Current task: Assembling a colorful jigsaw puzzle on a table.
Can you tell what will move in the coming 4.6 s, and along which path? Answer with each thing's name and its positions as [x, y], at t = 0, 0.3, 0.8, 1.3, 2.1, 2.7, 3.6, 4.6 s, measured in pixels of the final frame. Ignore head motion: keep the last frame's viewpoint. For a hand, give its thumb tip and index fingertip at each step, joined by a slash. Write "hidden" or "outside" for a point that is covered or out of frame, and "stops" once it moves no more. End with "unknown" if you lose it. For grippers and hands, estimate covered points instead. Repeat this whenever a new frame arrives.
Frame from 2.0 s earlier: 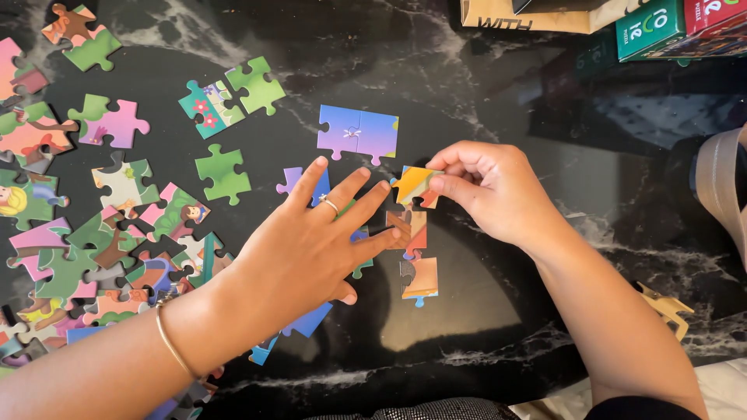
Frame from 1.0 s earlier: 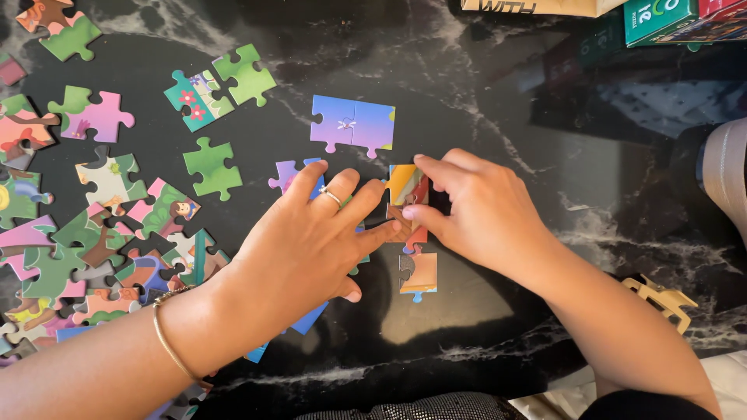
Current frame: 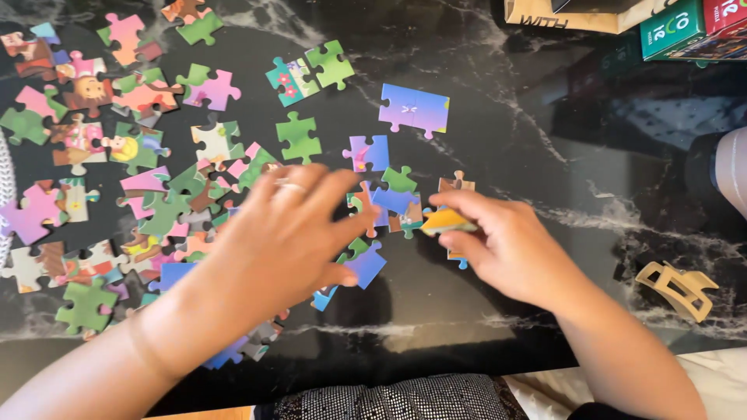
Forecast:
yellow and orange striped puzzle piece: [446, 220] [426, 258] [413, 175] [402, 179] [415, 159] [393, 167] stops
light blue puzzle piece with bird: [323, 296] [323, 296] [323, 296] [323, 296] [323, 296] [323, 296] [322, 309] [457, 191]
left hand: [355, 278]/[373, 202] [365, 264]/[385, 189] [374, 306]/[399, 227] [364, 295]/[401, 222] [329, 252]/[339, 153] [332, 247]/[355, 171] [302, 300]/[307, 289] [420, 231]/[425, 190]
right hand: [445, 238]/[434, 198] [434, 275]/[408, 218] [417, 192]/[414, 171] [408, 195]/[412, 165] [418, 173]/[430, 155] [397, 183]/[407, 155] [336, 325]/[344, 286] [465, 199]/[461, 178]

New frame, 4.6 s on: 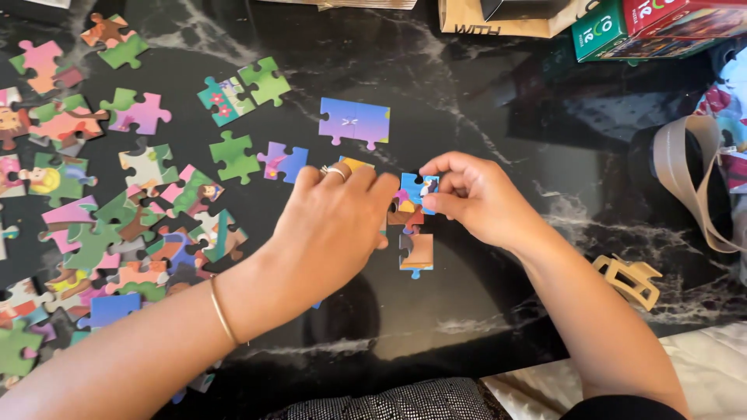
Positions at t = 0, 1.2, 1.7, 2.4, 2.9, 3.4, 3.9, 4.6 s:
blue-violet edge puzzle piece: hidden hidden hidden [191, 267] [185, 250] [184, 248] [206, 257] [228, 265]
blue and lilac edge puzzle piece: [113, 310] [113, 310] [113, 310] [113, 310] [113, 310] [113, 310] [168, 270] [173, 265]
left hand: [379, 236]/[378, 195] [191, 290]/[179, 226] [183, 369]/[153, 216] [175, 301]/[95, 188] [149, 328]/[106, 199] [127, 297]/[89, 230] [129, 300]/[101, 253] [152, 311]/[136, 254]
right hand: [426, 200]/[422, 180] [299, 256]/[297, 229] [192, 331]/[162, 245] [210, 278]/[165, 229] [194, 346]/[174, 309] [203, 299]/[182, 261] [219, 281]/[187, 245] [233, 293]/[209, 245]

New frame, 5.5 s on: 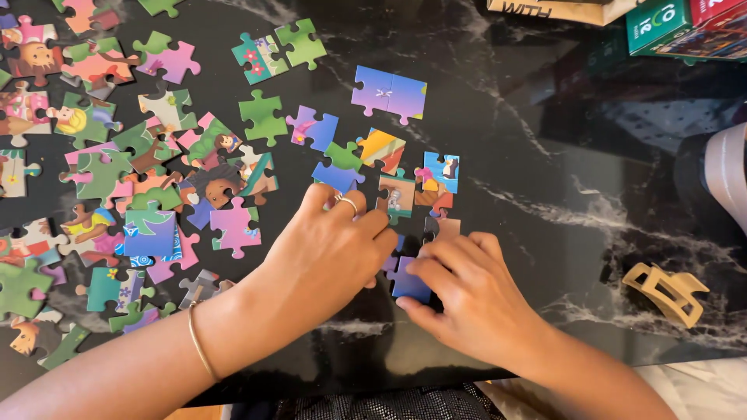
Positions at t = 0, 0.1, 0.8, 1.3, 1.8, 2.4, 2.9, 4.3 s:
blue-violet edge puzzle piece: [410, 280] [409, 277] [418, 237] [391, 235] hidden hidden hidden [387, 235]
blue puzzle piece with palm leaves: [148, 231] [148, 231] [148, 231] [148, 231] [148, 231] [171, 231] [160, 214] [403, 221]
left hand: [369, 278]/[369, 248] [369, 280]/[370, 248] [360, 251]/[363, 251] [228, 219]/[221, 182] [70, 214]/[62, 182] [107, 248]/[106, 215] [81, 225]/[84, 190] [342, 247]/[334, 132]
right hand: [408, 305]/[416, 273] [405, 303]/[416, 275] [414, 261]/[424, 241] [395, 259]/[403, 239] [226, 248]/[220, 220] [186, 208]/[173, 163] [151, 232]/[141, 193] [415, 231]/[410, 185]

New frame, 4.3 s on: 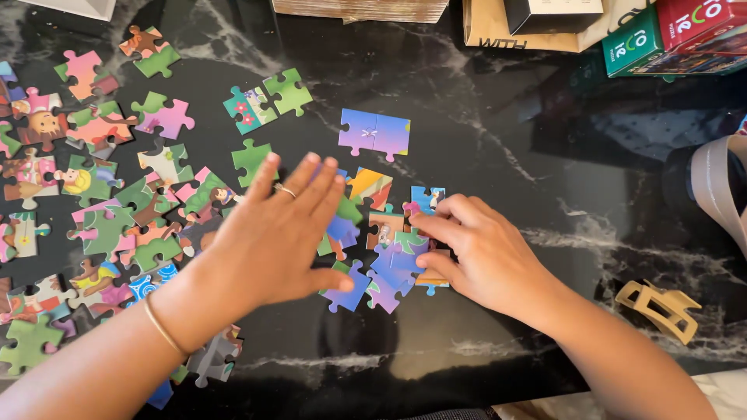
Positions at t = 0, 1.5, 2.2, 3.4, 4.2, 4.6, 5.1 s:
puzzle piece with dark-haired face: [230, 232] [230, 232] [214, 244] [143, 308] stops
left hand: [350, 285]/[336, 173] [97, 221]/[63, 204] [90, 265]/[53, 215] [87, 259]/[24, 229] [95, 251]/[51, 240] [62, 238]/[57, 244] [76, 256]/[64, 252]
right hand: [421, 265]/[414, 221] [237, 269]/[224, 226] [189, 279]/[161, 234] [127, 238]/[70, 212] [141, 249]/[82, 205] [153, 252]/[96, 211] [164, 254]/[130, 244]

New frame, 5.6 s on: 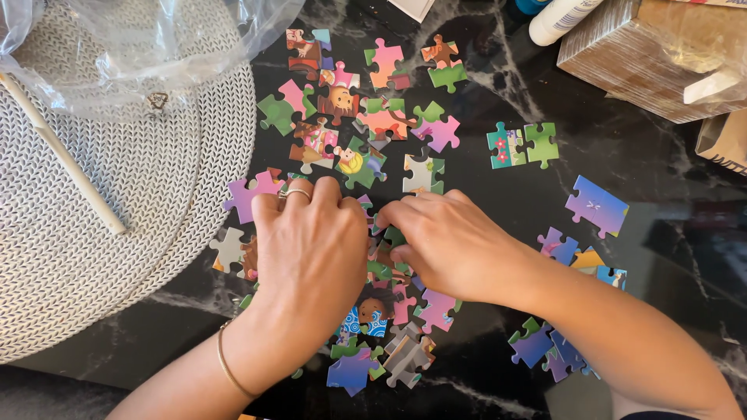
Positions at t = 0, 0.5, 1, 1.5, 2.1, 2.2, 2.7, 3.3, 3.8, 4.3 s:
green and brown puzzle piece: [393, 237] [437, 230] [646, 343] [613, 346] [613, 344] [615, 349] [618, 343] [618, 343] hidden hidden
pink puzzle piece with brown stripe: hidden [366, 202] [501, 320] [600, 322] [585, 317] stops
pink-lilac puzzle piece with green edge: [438, 308] [438, 308] [438, 308] [438, 308] [438, 308] [438, 308] [438, 308] [452, 325] [418, 276] [358, 232]
puzzle piece with dark-haired face: [373, 307] [373, 307] [373, 307] [373, 307] [378, 312] [378, 313] [382, 318] [359, 272] [337, 227] hidden
left hand: [344, 239]/[338, 233] [375, 211]/[352, 205] [525, 341]/[524, 317] [598, 340]/[612, 319] [498, 324]/[512, 293] [469, 317]/[488, 288] [402, 306]/[418, 266] [407, 310]/[414, 282] [334, 227]/[322, 222] [296, 221]/[293, 215]
right hand: [397, 259]/[390, 229] [439, 244]/[426, 211] [671, 363]/[674, 326] [630, 359]/[634, 339] [633, 365]/[637, 345] [611, 367]/[617, 346] [473, 368]/[491, 310] [459, 350]/[474, 316] [421, 288]/[434, 270] [377, 251]/[379, 217]

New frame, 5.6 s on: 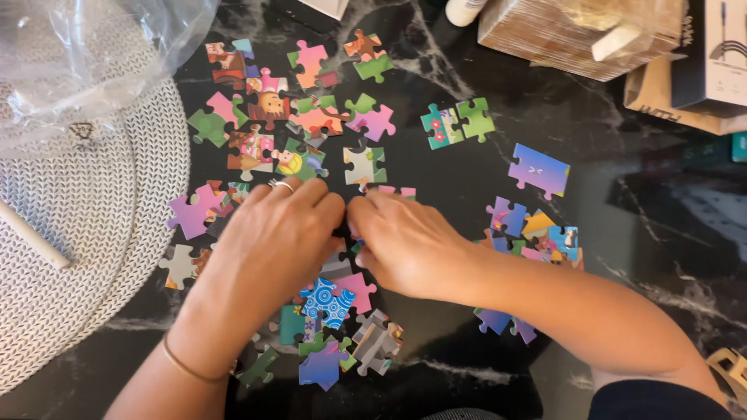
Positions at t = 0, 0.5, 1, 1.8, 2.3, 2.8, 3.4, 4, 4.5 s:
blue puzzle piece with green corner: [494, 320] [494, 320] [508, 310] [539, 304] hidden hidden hidden [521, 329] [521, 329]
blue and coral puzzle piece: [356, 243] [568, 269] [566, 301] [563, 303] [561, 304] [561, 304] hidden hidden hidden
plain pink puzzle piece: [355, 291] [355, 291] [355, 291] [355, 291] [355, 291] [355, 291] [366, 296] [545, 292] [549, 293]
gray and tan puzzle piece: [377, 342] [377, 342] [377, 342] [377, 342] [377, 342] [377, 342] [377, 342] [515, 295] [521, 284]
blue swirl-patterned puzzle piece: [327, 303] [327, 303] [327, 303] [327, 303] [327, 303] [340, 309] [314, 280] hidden hidden
left hand: [336, 244]/[323, 226] [384, 247]/[376, 221] [476, 317]/[499, 302] [530, 325]/[554, 300] [382, 350]/[396, 293] [352, 341]/[324, 282] [328, 325]/[321, 307] [530, 302]/[550, 289] [531, 280]/[546, 267]
right hand: [367, 253]/[366, 227] [568, 279]/[578, 247] [572, 308]/[575, 283] [558, 332]/[559, 295] [457, 354]/[451, 314] [371, 338]/[361, 279] [376, 312]/[391, 293] [561, 298]/[557, 285] [571, 301]/[574, 286]

